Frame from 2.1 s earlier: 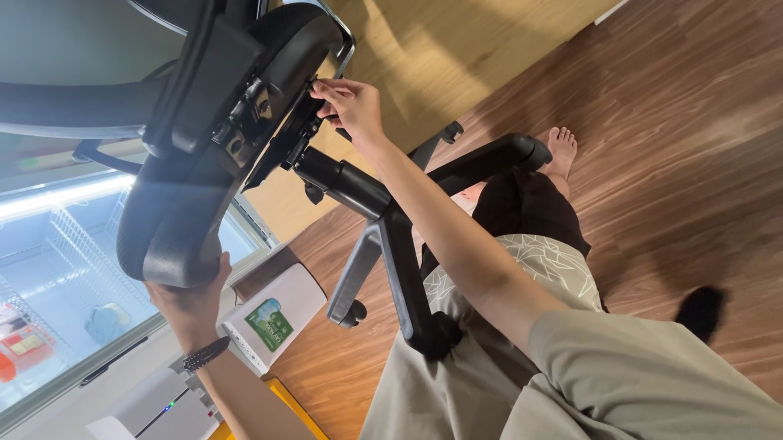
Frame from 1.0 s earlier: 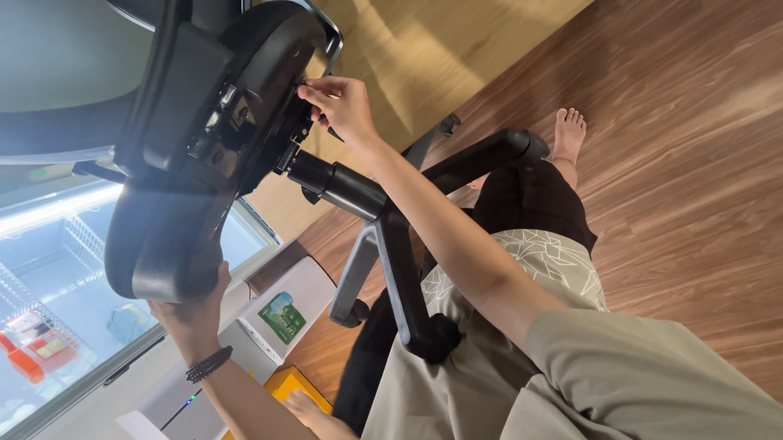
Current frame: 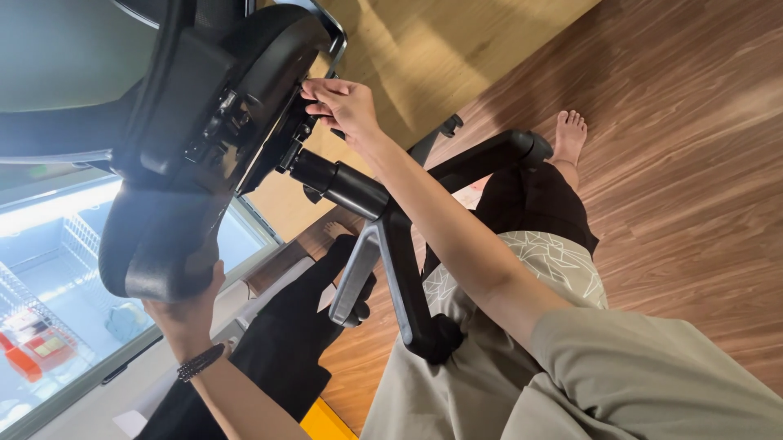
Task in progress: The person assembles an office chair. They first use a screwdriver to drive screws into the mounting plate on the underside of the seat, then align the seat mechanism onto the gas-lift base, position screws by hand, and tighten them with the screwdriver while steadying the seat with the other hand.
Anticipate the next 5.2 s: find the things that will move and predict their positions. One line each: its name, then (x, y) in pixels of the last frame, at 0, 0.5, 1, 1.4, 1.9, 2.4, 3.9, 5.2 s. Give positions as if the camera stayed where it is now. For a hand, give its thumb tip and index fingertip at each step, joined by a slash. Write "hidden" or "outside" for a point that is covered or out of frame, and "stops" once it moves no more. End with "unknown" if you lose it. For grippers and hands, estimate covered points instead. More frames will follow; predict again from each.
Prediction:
black office chair: (208, 149) (190, 141) (181, 143) (189, 146) (191, 137) (186, 141) (174, 138) (191, 151)
left hand: (221, 263)/(175, 247) (210, 250)/(165, 235) (202, 255)/(151, 233) (206, 256)/(156, 239) (208, 253)/(162, 236) (205, 257)/(155, 240) (202, 257)/(138, 240) (220, 265)/(168, 251)
right hand: (314, 84)/(308, 83) (312, 80)/(309, 80) (302, 75)/(300, 77) (302, 75)/(300, 76) (301, 74)/(299, 76) (297, 77)/(295, 77) (301, 80)/(301, 79) (292, 84)/(292, 82)

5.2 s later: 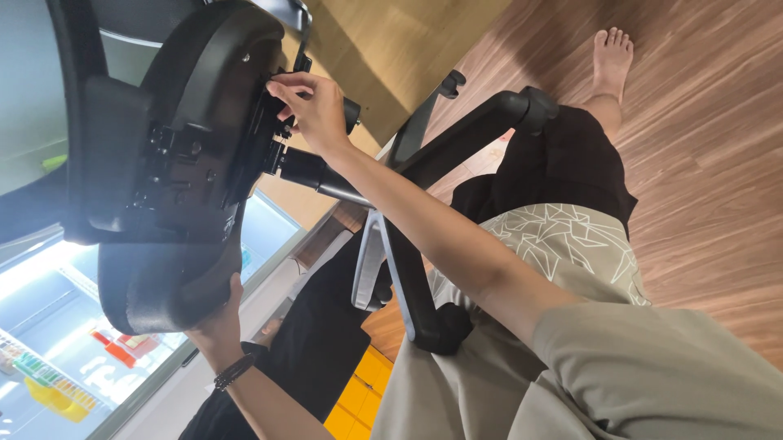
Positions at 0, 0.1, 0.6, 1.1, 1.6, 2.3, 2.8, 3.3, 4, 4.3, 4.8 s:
black office chair: (190, 171) (188, 173) (189, 175) (183, 151) (148, 144) (133, 157) (132, 156) (122, 161) (112, 181) (113, 175) (114, 172)
left hand: (238, 277)/(187, 271) (237, 276)/(184, 271) (233, 276)/(182, 274) (228, 262)/(174, 259) (180, 256)/(87, 264) (155, 244)/(60, 271) (161, 244)/(75, 269) (159, 246)/(63, 268) (134, 248)/(41, 264) (143, 244)/(47, 257) (147, 234)/(49, 249)
right hand: (269, 84)/(270, 81) (270, 83)/(271, 80) (265, 80)/(268, 78) (266, 55)/(272, 49) (243, 29)/(251, 27) (244, 21)/(248, 11) (224, 29)/(231, 20) (228, 15)/(237, 7) (239, 10)/(247, 3) (252, 0)/outside outside

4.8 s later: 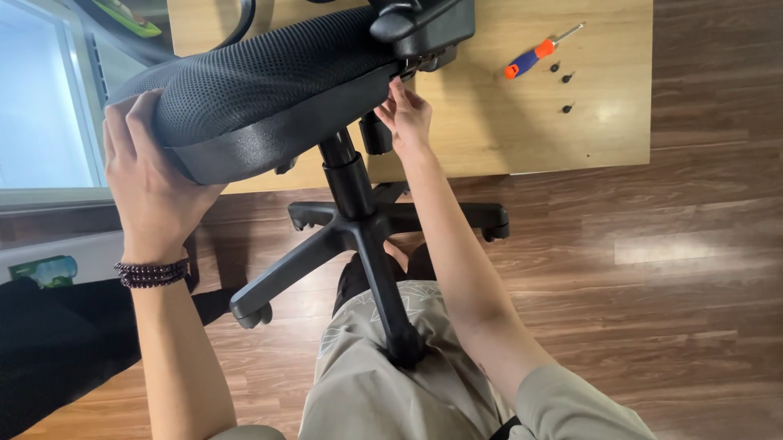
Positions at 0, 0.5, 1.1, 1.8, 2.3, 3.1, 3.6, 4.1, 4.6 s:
black office chair: (288, 95) (289, 96) (290, 95) (283, 106) (279, 109) (267, 124) (269, 99) (285, 105) (288, 107)
orange and blue screwdriver: (543, 50) (543, 50) (543, 50) (543, 50) (543, 50) (496, 47) (432, 139) (407, 154) (399, 159)
left hand: (228, 156)/(154, 102) (229, 155)/(158, 99) (232, 158)/(159, 102) (232, 162)/(162, 107) (224, 174)/(161, 117) (220, 180)/(151, 135) (221, 150)/(144, 105) (230, 148)/(171, 109) (231, 153)/(160, 95)
right hand: (394, 80)/(388, 82) (395, 86)/(389, 82) (382, 84)/(383, 74) (396, 81)/(382, 81) (437, 90)/(428, 97) (496, 80)/(498, 84) (464, 159)/(471, 142) (443, 160)/(454, 142) (434, 165)/(431, 154)

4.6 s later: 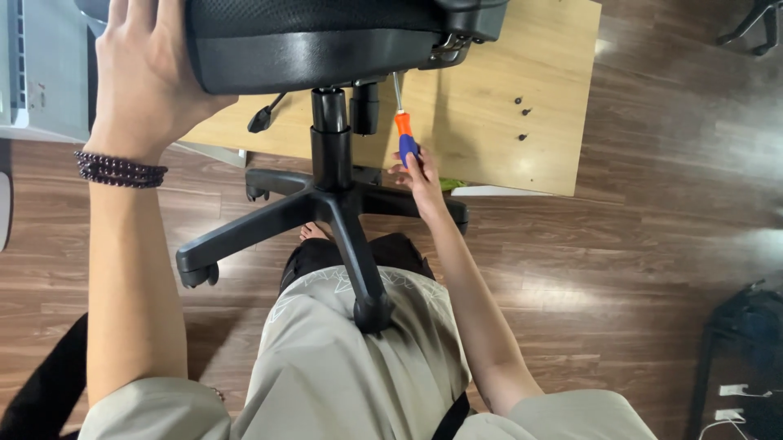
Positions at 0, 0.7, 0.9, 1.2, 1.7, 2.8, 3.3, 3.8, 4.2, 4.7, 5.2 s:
black office chair: (312, 43) (305, 26) (307, 18) (312, 17) (308, 23) (306, 21) (310, 16) (309, 15) (307, 18) (305, 21) (313, 26)
orange and blue screwdriver: (403, 125) (411, 115) (415, 104) (417, 101) (412, 107) (410, 107) (417, 97) (420, 97) (422, 97) (423, 97) (417, 108)
right hand: (409, 154)/(406, 145) (398, 144)/(398, 142) (405, 138)/(387, 141) (394, 135)/(389, 139) (398, 138)/(385, 139) (388, 134)/(381, 135) (386, 124)/(392, 121) (395, 115)/(386, 116) (400, 113)/(391, 116) (392, 114)/(395, 115) (399, 110)/(382, 113)

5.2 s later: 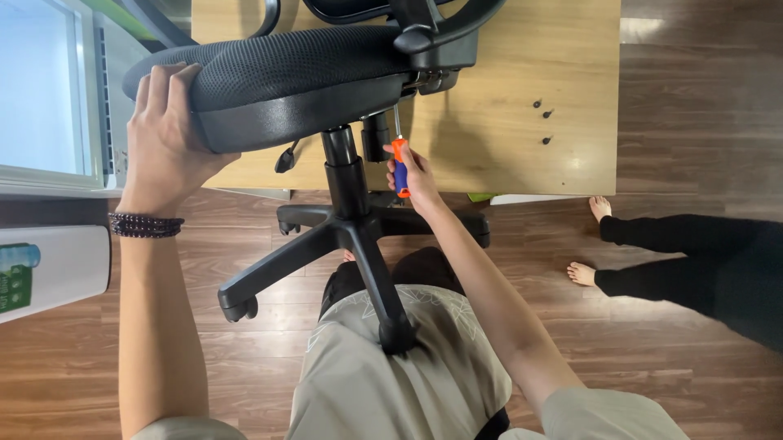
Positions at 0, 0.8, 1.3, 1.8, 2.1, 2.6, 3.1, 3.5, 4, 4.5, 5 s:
right hand: (402, 143)/(388, 146) (396, 141)/(404, 141) (408, 133)/(399, 140) (408, 134)/(398, 145) (392, 139)/(400, 143) (400, 134)/(386, 149) (400, 139)/(392, 151) (392, 143)/(404, 144) (403, 134)/(397, 147) stops

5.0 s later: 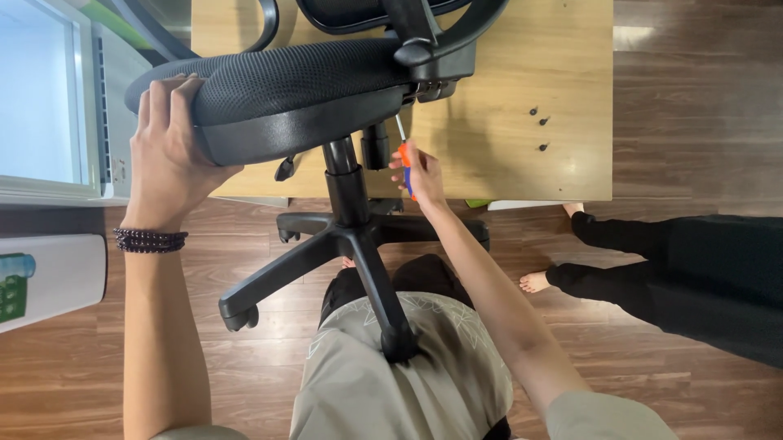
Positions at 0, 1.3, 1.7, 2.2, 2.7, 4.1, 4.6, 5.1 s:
right hand: (408, 142)/(396, 156) (411, 139)/(393, 155) (398, 146)/(404, 155) (394, 148)/(406, 152) (402, 139)/(394, 159) (398, 144)/(401, 155) (394, 146)/(391, 156) (392, 148)/(400, 161)

